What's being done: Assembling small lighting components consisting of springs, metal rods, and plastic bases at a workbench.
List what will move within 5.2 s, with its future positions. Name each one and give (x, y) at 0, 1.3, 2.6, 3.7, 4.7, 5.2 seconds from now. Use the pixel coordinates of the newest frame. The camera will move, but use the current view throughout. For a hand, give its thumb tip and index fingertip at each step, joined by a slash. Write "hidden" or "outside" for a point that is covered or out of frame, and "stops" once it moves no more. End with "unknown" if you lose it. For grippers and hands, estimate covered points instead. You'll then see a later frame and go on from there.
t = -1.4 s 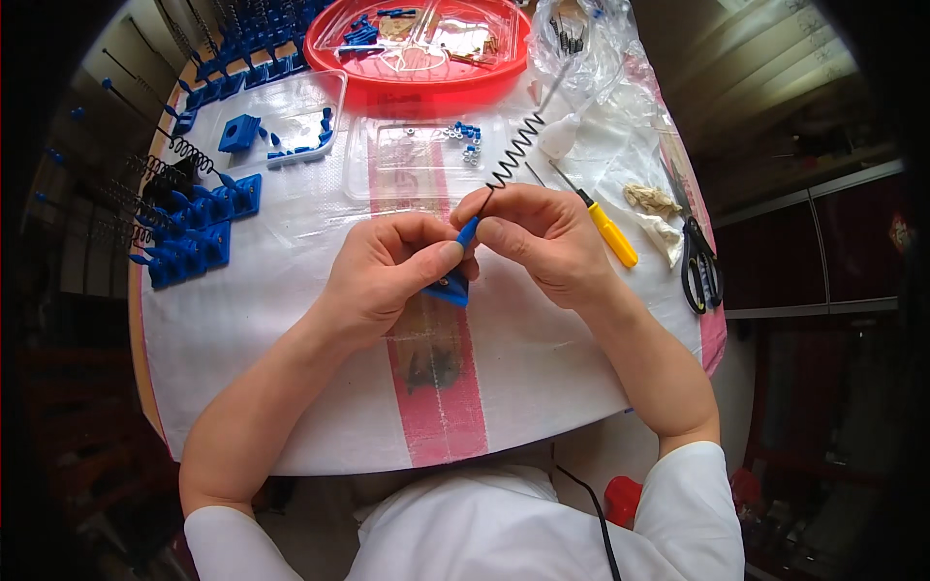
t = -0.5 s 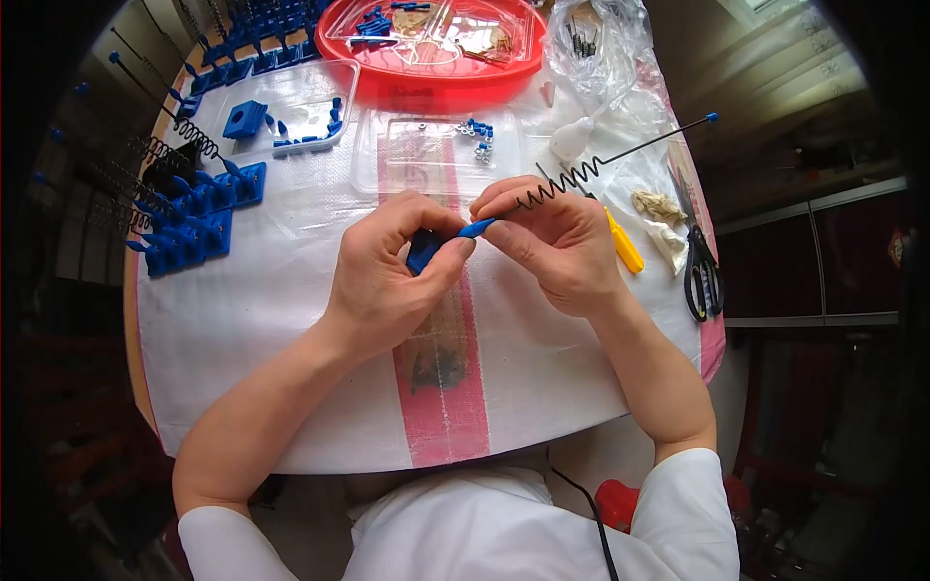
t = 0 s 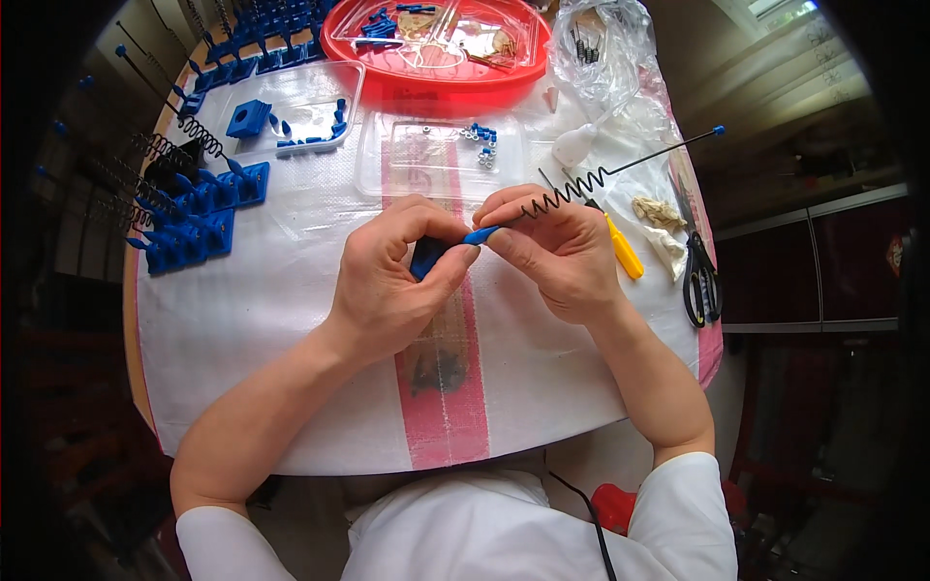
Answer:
coiled black antenna on blue base: (552, 199) (557, 238) (518, 172) (518, 173) (528, 173) (525, 169)
left hand: (463, 255)/(465, 240) (460, 242)/(452, 233) (477, 260)/(487, 262) (473, 255)/(489, 261) (472, 250)/(478, 251) (473, 250)/(479, 250)
right hand: (494, 244)/(485, 228) (493, 250)/(494, 228) (512, 212)/(488, 206) (507, 220)/(486, 211) (492, 238)/(480, 219) (488, 237)/(476, 227)

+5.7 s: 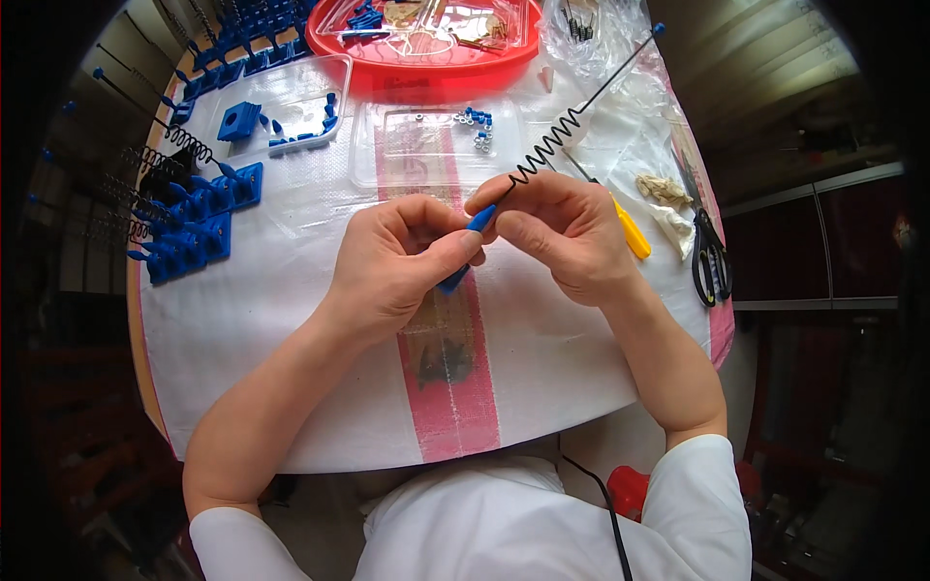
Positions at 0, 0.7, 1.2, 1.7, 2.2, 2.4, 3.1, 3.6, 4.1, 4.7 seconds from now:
coiled black antenna on blue base: (538, 155) (552, 182) (558, 195) (548, 190) (552, 185) (545, 170) (521, 152) (516, 150) (549, 163) (564, 175)
left hand: (475, 238)/(475, 232) (471, 238)/(462, 218) (464, 237)/(466, 217) (466, 241)/(463, 227) (465, 243)/(467, 228) (470, 240)/(480, 233) (474, 236)/(492, 238) (473, 233)/(488, 242) (475, 240)/(476, 231) (468, 240)/(470, 224)

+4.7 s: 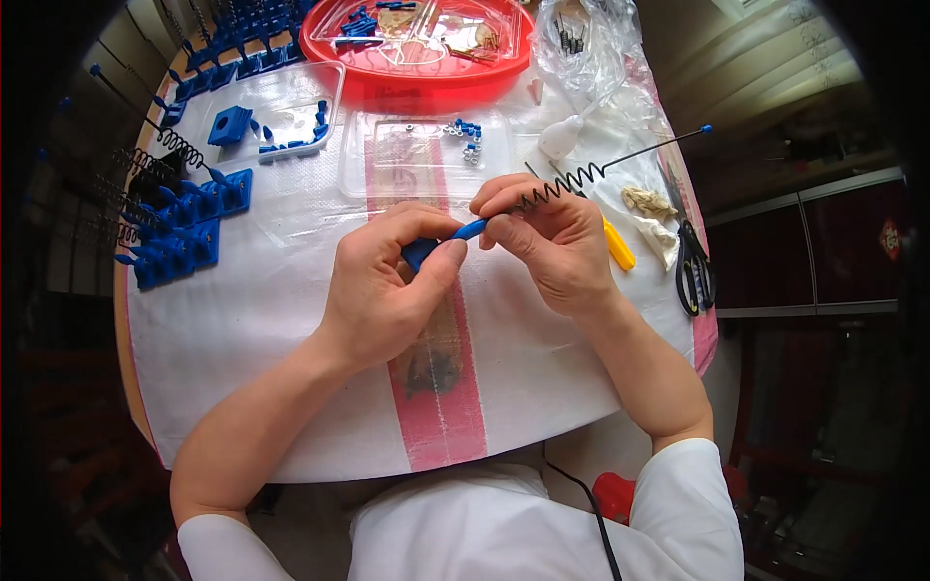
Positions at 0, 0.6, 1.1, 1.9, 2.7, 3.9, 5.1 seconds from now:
coiled black antenna on blue base: (551, 189) (547, 200) (542, 215) (545, 211) (552, 193) (546, 155) (496, 152)
left hand: (455, 252)/(458, 236) (452, 245)/(447, 229) (453, 248)/(451, 233) (443, 237)/(438, 220) (459, 249)/(452, 205) (486, 285)/(479, 215) (469, 251)/(483, 254)
right hand: (492, 228)/(484, 215) (485, 235)/(479, 214) (479, 246)/(475, 223) (492, 234)/(491, 200) (512, 223)/(514, 186) (530, 193)/(531, 120) (496, 215)/(474, 181)

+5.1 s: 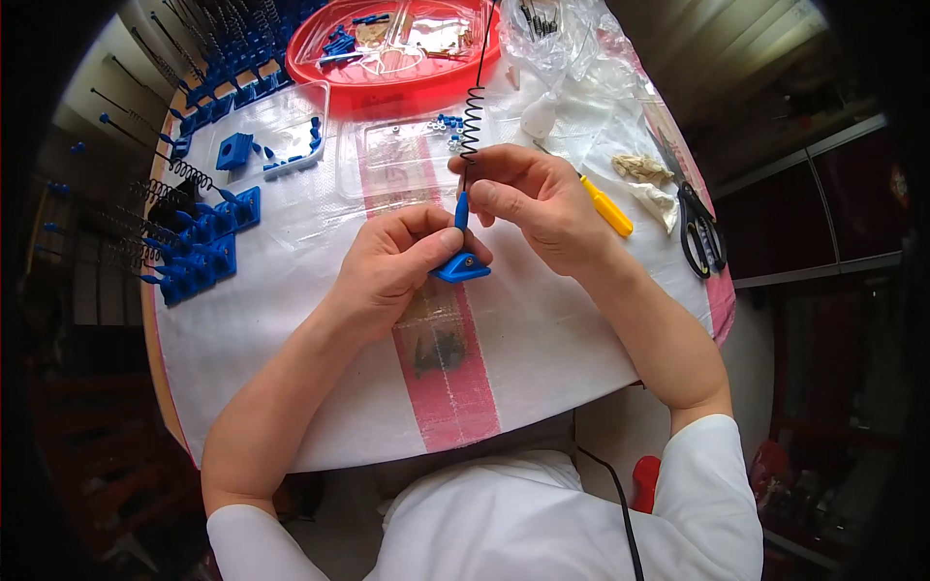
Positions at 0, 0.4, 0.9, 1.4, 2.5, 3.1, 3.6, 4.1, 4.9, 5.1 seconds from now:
coiled black antenna on blue base: (471, 137) (490, 140) (496, 145) (488, 144) (481, 140) stops
right hand: (477, 194)/(456, 167) (473, 200)/(461, 197) (468, 207)/(464, 204) (462, 208)/(463, 208) (459, 206)/(461, 209) (459, 205)/(459, 206) (457, 205)/(460, 208) (458, 207)/(462, 207) (462, 208)/(459, 211) (469, 200)/(459, 206)

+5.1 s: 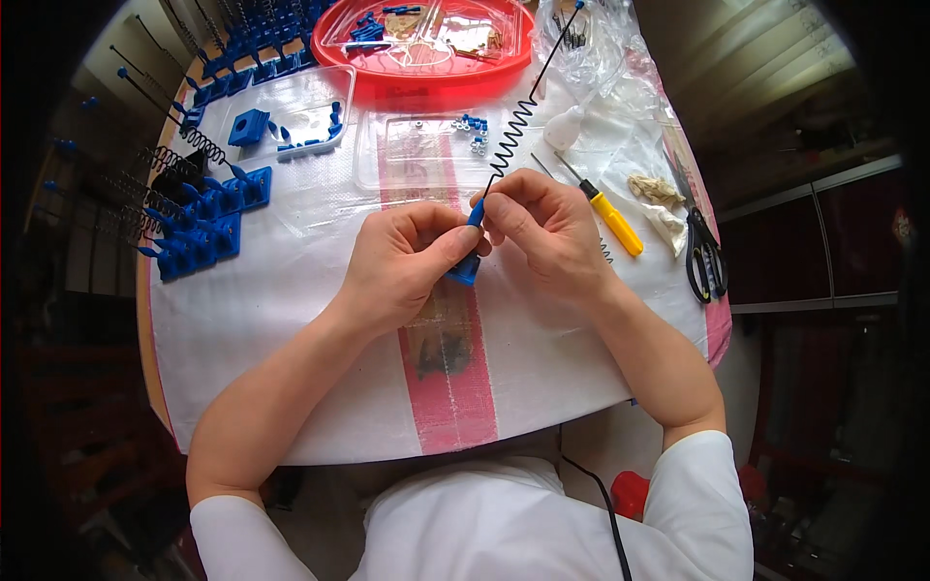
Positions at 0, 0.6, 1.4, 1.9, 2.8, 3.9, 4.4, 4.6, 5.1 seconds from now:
coiled black antenna on blue base: (509, 144) (506, 144) (478, 126) (343, 84) (327, 171) stops
coiled black antenna on blue base: (205, 145) (205, 145) (205, 145) (205, 145) (205, 145) (193, 149) (369, 344) (522, 262) (534, 193)
left hand: (473, 230)/(484, 232) (471, 232)/(487, 236) (459, 218)/(482, 230) (352, 172)/(370, 159) (348, 227)/(346, 202) (268, 207)/(247, 171) (362, 359)/(385, 348) (451, 311)/(473, 305) (438, 246)/(462, 252)
right hand: (491, 205)/(479, 210) (495, 197)/(479, 203) (503, 189)/(488, 198) (498, 187)/(484, 194) (492, 191)/(481, 197) (491, 191)/(481, 199) (499, 228)/(469, 227) (498, 232)/(459, 241) (516, 181)/(477, 188)

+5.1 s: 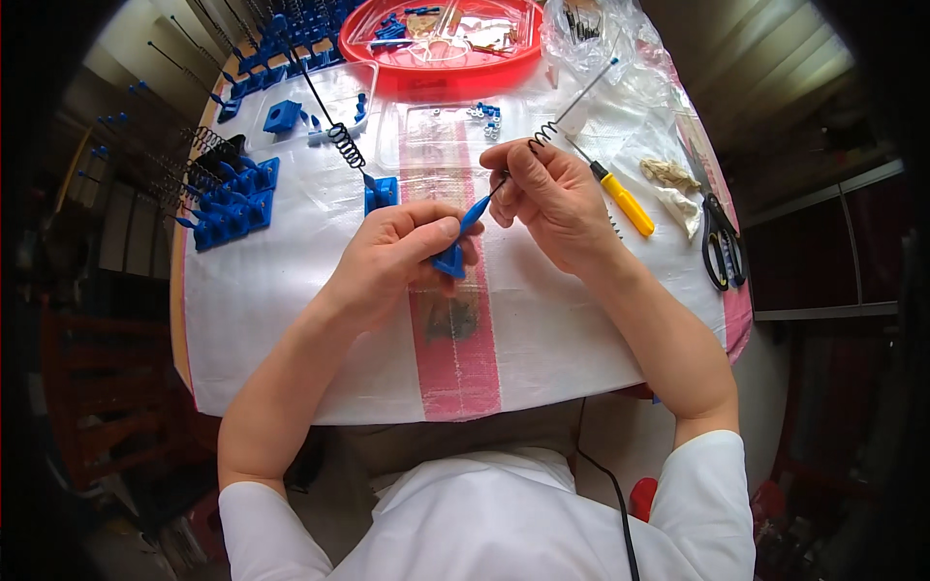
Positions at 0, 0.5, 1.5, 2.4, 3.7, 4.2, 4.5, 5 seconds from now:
coiled black antenna on blue base: (525, 155) (499, 151) (494, 150) (502, 153) (504, 147) (514, 159) stops
left hand: (446, 213)/(472, 222) (446, 215)/(468, 240) (447, 218)/(468, 238) (451, 226)/(454, 225) (448, 217)/(467, 234) (462, 230)/(473, 247) (458, 226)/(471, 245) (455, 224)/(474, 245)
right hand: (518, 153)/(484, 162) (475, 216)/(457, 208) (473, 203)/(456, 202) (474, 208)/(458, 202) (527, 153)/(482, 150) (524, 160)/(503, 168) (522, 159)/(498, 163) (530, 157)/(494, 158)

